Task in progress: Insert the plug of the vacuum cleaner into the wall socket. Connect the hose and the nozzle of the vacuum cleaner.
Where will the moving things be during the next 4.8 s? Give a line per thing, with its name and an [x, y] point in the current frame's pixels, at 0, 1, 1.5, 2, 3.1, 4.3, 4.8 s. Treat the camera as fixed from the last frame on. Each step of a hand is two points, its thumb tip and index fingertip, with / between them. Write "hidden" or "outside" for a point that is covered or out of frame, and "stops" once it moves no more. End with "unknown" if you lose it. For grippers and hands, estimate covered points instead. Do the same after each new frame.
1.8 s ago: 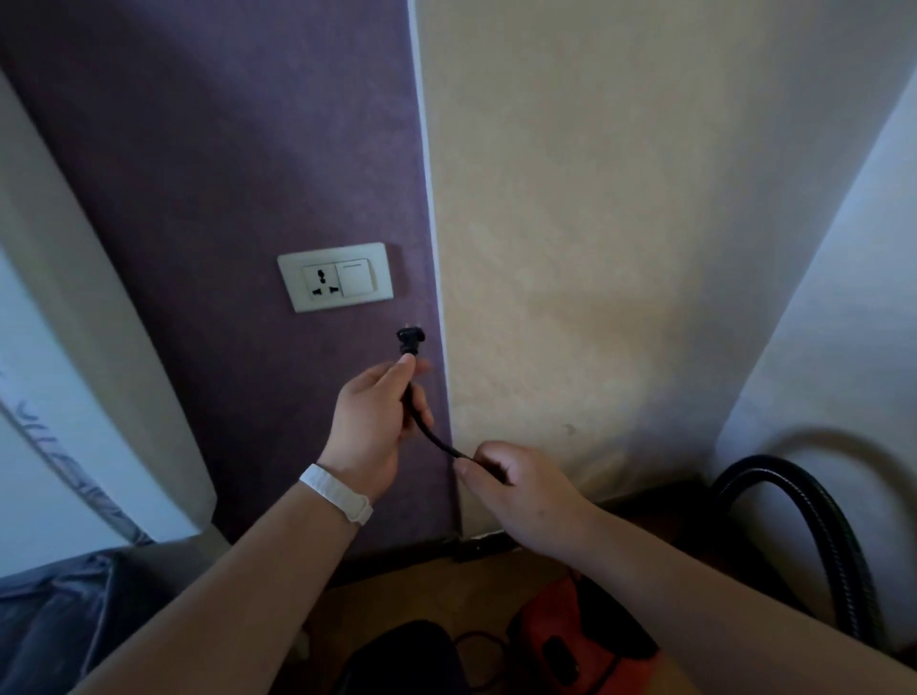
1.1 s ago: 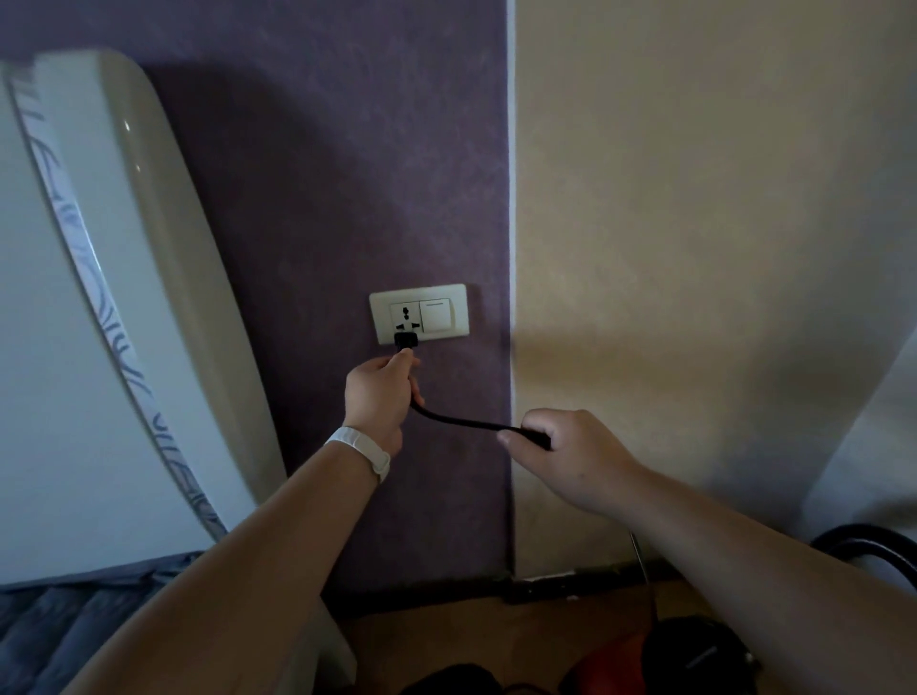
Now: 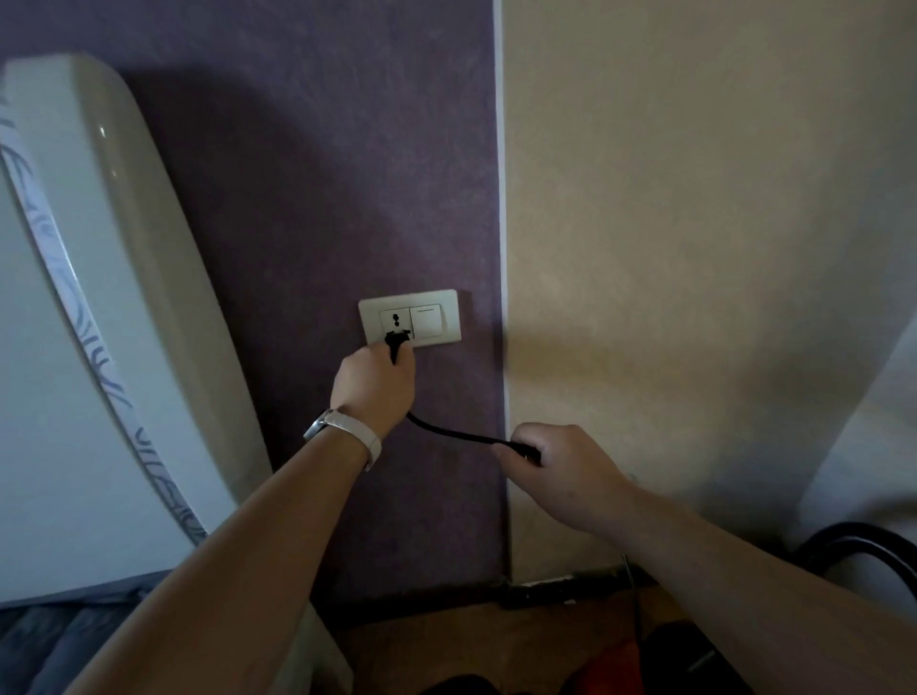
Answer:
black ribbed vacuum hose: [867, 539] [867, 539] [867, 539] [867, 539] [867, 539] outside outside
left hand: [401, 340]/[396, 378] [401, 334]/[389, 363] [410, 335]/[395, 356] [514, 521]/[515, 505] outside outside outside
right hand: [490, 443]/[520, 475] [480, 443]/[499, 471] [487, 436]/[510, 468] [530, 507]/[527, 477] outside outside outside

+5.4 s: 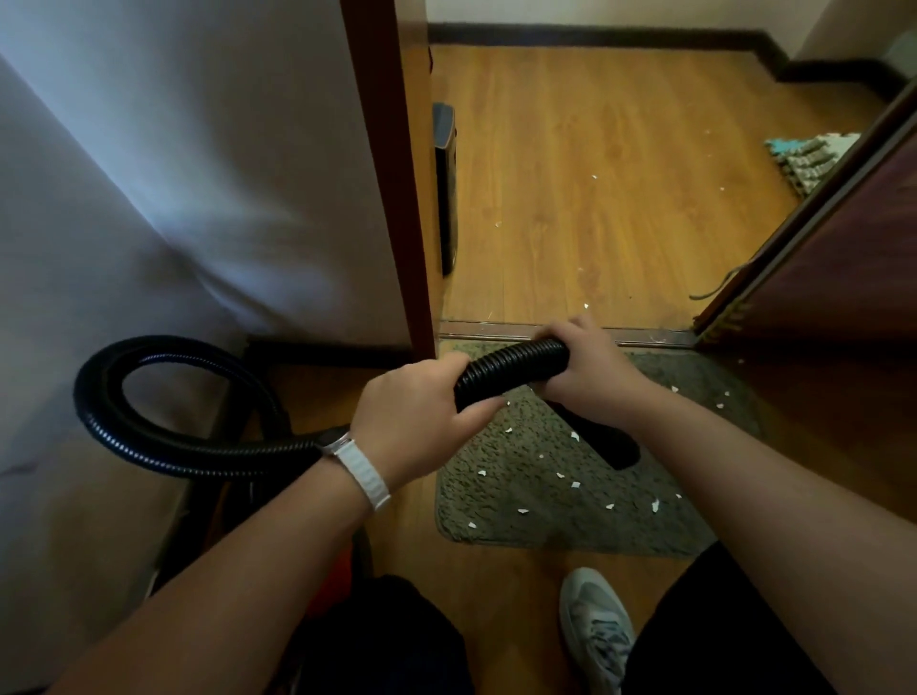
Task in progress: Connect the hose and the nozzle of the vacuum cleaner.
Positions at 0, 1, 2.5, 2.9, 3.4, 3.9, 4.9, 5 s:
black ribbed vacuum hose: [315, 450] hidden [638, 433] [562, 461] [329, 670] [587, 408] [582, 335] [605, 362]
black vacuum floor nozzle: [590, 427] [535, 293] [525, 291] [552, 323] [588, 312] [585, 372] [616, 471] [660, 488]
left hand: [505, 394]/[473, 381] [587, 520]/[561, 475] [532, 349]/[492, 301] [518, 400]/[504, 369] [348, 519]/[337, 508] [407, 369]/[401, 357] [431, 314]/[430, 303] [439, 327]/[438, 319]
right hand: [534, 383]/[530, 344] [576, 387]/[583, 360] [576, 394]/[590, 378] [609, 389]/[622, 369] [635, 381]/[650, 365] [634, 429]/[632, 388] [643, 406]/[647, 396] [666, 407]/[669, 397]

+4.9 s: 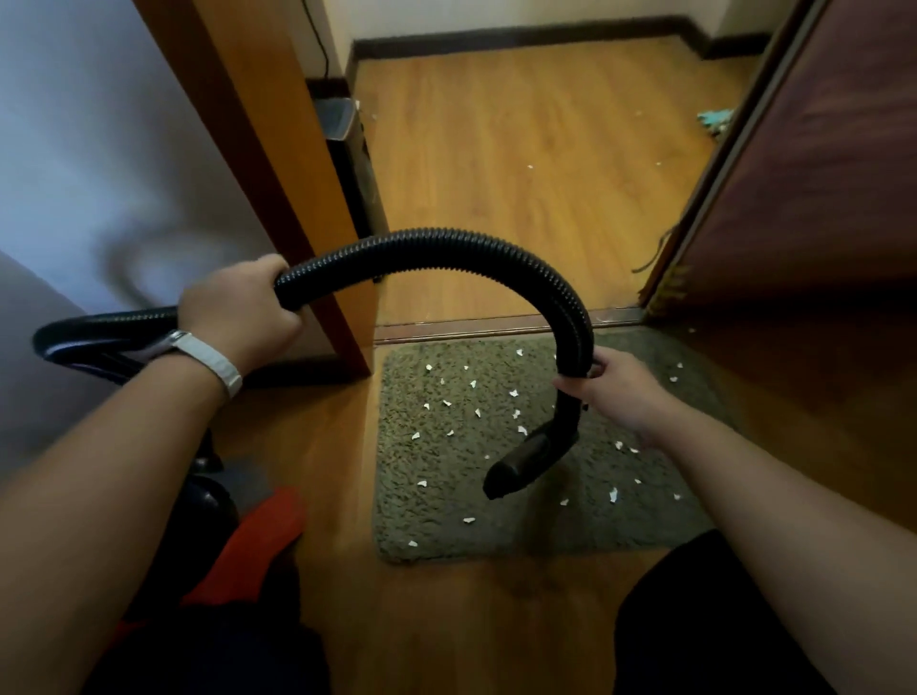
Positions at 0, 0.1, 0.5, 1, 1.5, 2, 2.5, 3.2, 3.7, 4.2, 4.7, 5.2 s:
black ribbed vacuum hose: [344, 267] [360, 284] [389, 334] [360, 386] [319, 397] [322, 424] [415, 450] [418, 455] [428, 462] [435, 459] [439, 447] [392, 471]
black vacuum floor nozzle: [530, 459] [580, 472] [737, 518] [769, 424] [740, 348] [703, 237] [604, 262] [465, 311] [452, 316] [452, 340] [458, 335] [350, 357]
left hand: [291, 302]/[287, 289] [308, 317]/[304, 308] [360, 350]/[353, 339] [517, 424]/[515, 415] [548, 396]/[526, 389] [610, 428]/[590, 437] [589, 549]/[573, 507] [579, 542]/[551, 508] [469, 363]/[443, 317] [478, 361]/[436, 306] [483, 365]/[443, 313] [230, 473]/[211, 409]
right hand: [552, 379]/[556, 368] [576, 377]/[580, 366] [642, 398]/[631, 383] [599, 427]/[580, 423] [583, 362]/[586, 340] [589, 330]/[606, 328] [630, 377]/[647, 348] [579, 390]/[578, 372] [583, 395]/[578, 375] [563, 413]/[581, 392] [559, 389]/[569, 381] [471, 398]/[472, 378]

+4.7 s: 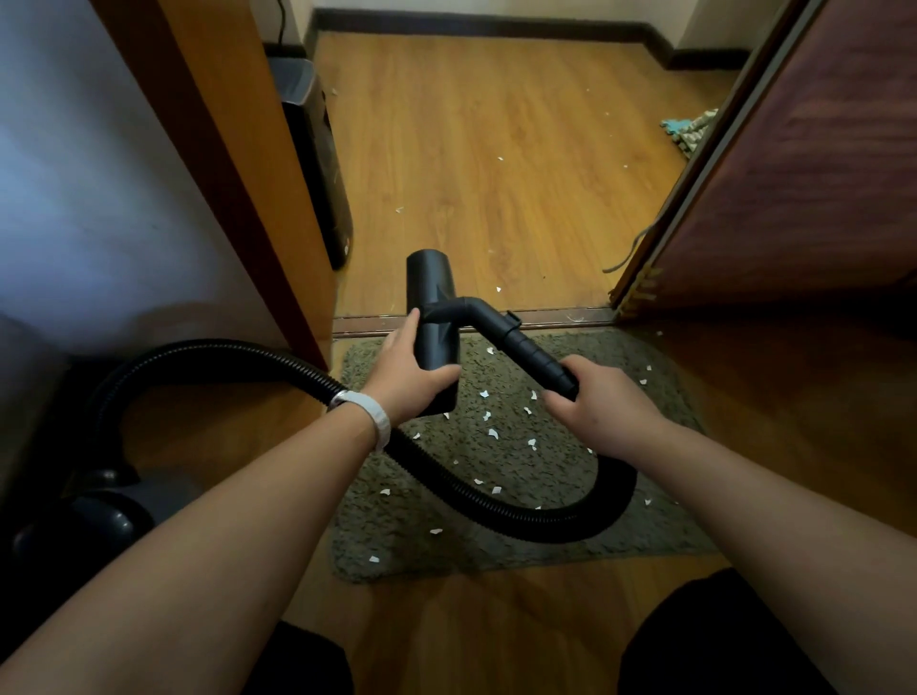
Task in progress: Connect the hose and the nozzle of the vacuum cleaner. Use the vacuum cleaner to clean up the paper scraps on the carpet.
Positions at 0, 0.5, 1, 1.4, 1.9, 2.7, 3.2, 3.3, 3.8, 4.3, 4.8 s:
black ribbed vacuum hose: [408, 456] [354, 485] [258, 521] [234, 528] [243, 522] [311, 447] [337, 422] [337, 440] [354, 497] [318, 524] [317, 528]
black vacuum floor nozzle: [433, 330] [307, 352] [110, 456] [98, 483] [134, 473] [312, 328] [416, 273] [425, 281] [431, 335] [410, 391] [409, 415]
left hand: [460, 364]/[416, 305] [150, 492]/[127, 413] outside/[18, 581] outside/[61, 600] outside/[57, 620] [290, 539]/[291, 506] [408, 490]/[406, 456] [406, 501]/[402, 477] [381, 522]/[352, 500] [330, 546]/[326, 518] [331, 557]/[305, 523]
right hand: [543, 393]/[553, 383] [449, 402]/[450, 379] [290, 453]/[297, 432] [270, 477]/[274, 461] [288, 481]/[298, 458] [444, 390]/[447, 379] [527, 351]/[530, 344] [532, 356]/[537, 352] [533, 378]/[538, 366] [499, 416]/[514, 409] [498, 458]/[512, 451]

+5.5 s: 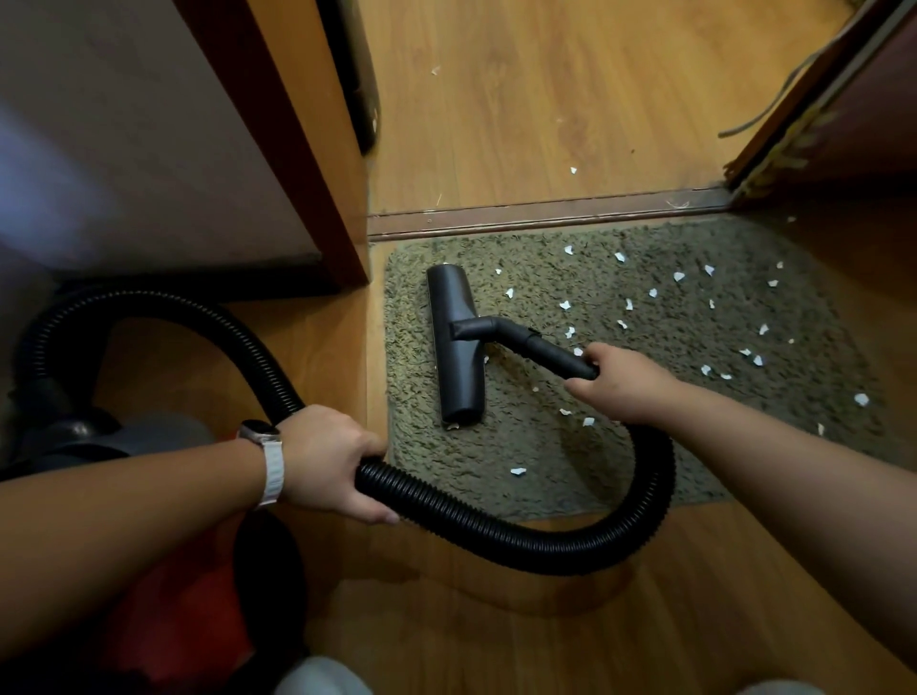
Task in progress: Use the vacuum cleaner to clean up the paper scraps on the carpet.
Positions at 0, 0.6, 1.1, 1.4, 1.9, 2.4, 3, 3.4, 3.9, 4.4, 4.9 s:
black ribbed vacuum hose: [370, 476] [368, 453] [373, 453] [377, 447] [372, 451] [381, 439] [372, 441] [385, 373] [390, 378] [373, 383] [362, 381]
black vacuum floor nozzle: [456, 344] [461, 332] [438, 362] [478, 329] [444, 363] [537, 294] [488, 316] [517, 268] [510, 267] [464, 260] [448, 275]
left hand: [396, 522]/[357, 463] [395, 494]/[356, 445] [403, 491]/[363, 445] [409, 483]/[366, 440] [402, 490]/[364, 441] [407, 480]/[377, 431] [403, 479]/[364, 435] [414, 409]/[384, 367] [418, 411]/[384, 368] [396, 415]/[370, 371] [381, 411]/[357, 370]
right hand: [567, 383]/[583, 378] [578, 383]/[587, 377] [574, 397]/[577, 384] [596, 386]/[599, 377] [575, 395]/[578, 383] [636, 365]/[644, 362] [599, 374]/[604, 367] [613, 329]/[621, 321] [603, 327]/[610, 318] [563, 316]/[568, 311] [550, 323]/[555, 318]

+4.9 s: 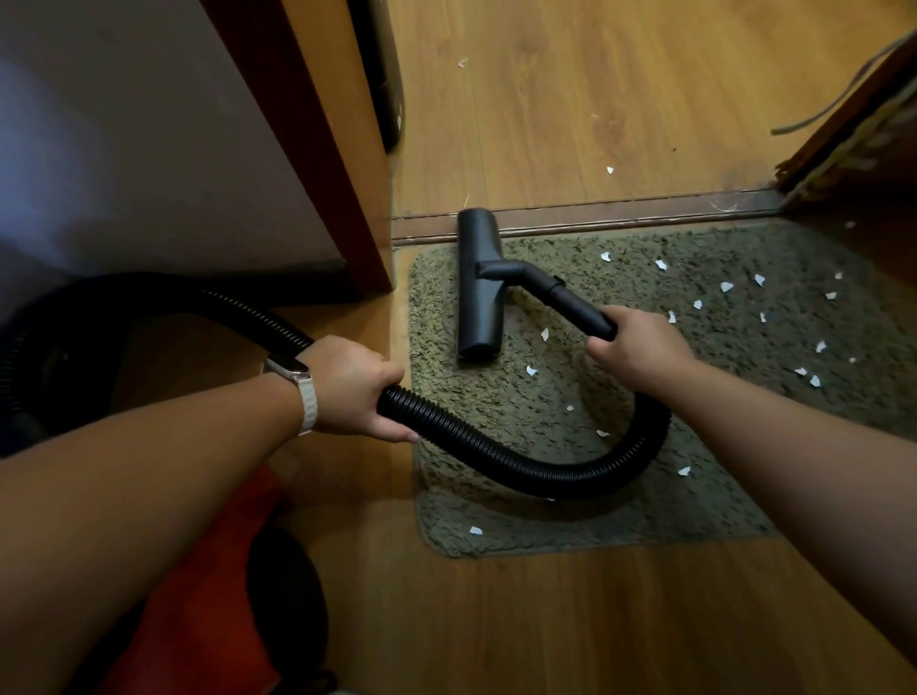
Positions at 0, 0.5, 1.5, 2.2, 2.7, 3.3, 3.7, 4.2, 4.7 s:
black ribbed vacuum hose: [390, 401] [394, 426] [434, 516] [429, 513] [428, 512] [406, 576] [416, 561] [436, 527] [501, 509]
black vacuum floor nozzle: [480, 285] [447, 345] [485, 438] [479, 457] [503, 414] [449, 511] [470, 485] [470, 479] [540, 480]
left hand: [413, 441]/[384, 389] [422, 469]/[387, 414] [463, 572]/[435, 498] [457, 570]/[431, 494] [463, 560]/[429, 495] [429, 636]/[410, 553] [443, 617]/[420, 536] [466, 575]/[437, 503] [545, 552]/[506, 493]
right hand: [590, 339]/[596, 333] [584, 373]/[582, 363] [639, 448]/[629, 423] [636, 448]/[631, 430] [665, 430]/[650, 411] [611, 489]/[594, 464] [633, 468]/[616, 444] [635, 461]/[607, 419] [692, 443]/[671, 416]

